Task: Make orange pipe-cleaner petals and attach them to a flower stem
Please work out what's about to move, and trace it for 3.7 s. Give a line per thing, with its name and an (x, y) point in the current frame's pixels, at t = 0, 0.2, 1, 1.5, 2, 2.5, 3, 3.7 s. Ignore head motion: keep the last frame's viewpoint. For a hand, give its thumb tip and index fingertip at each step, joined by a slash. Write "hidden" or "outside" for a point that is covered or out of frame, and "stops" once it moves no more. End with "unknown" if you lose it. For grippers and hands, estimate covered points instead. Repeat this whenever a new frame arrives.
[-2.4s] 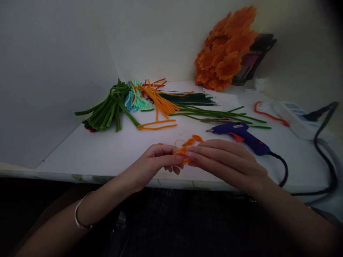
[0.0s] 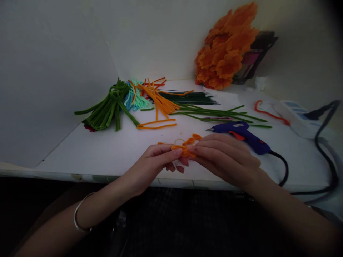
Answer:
orange pipe cleaner: (183, 150) (183, 148) (180, 150) (185, 151) (177, 152) (180, 151) (176, 148) (180, 148)
left hand: (184, 151)/(188, 163) (183, 148)/(189, 155) (181, 153)/(185, 157) (183, 148)/(187, 160) (183, 157)/(181, 165) (183, 153)/(185, 163) (181, 152)/(179, 161) (178, 144)/(179, 158)
right hand: (194, 158)/(187, 157) (191, 156)/(186, 152) (186, 151)/(192, 159) (200, 158)/(194, 160) (185, 155)/(193, 162) (191, 156)/(185, 156) (183, 149)/(185, 164) (189, 150)/(185, 148)

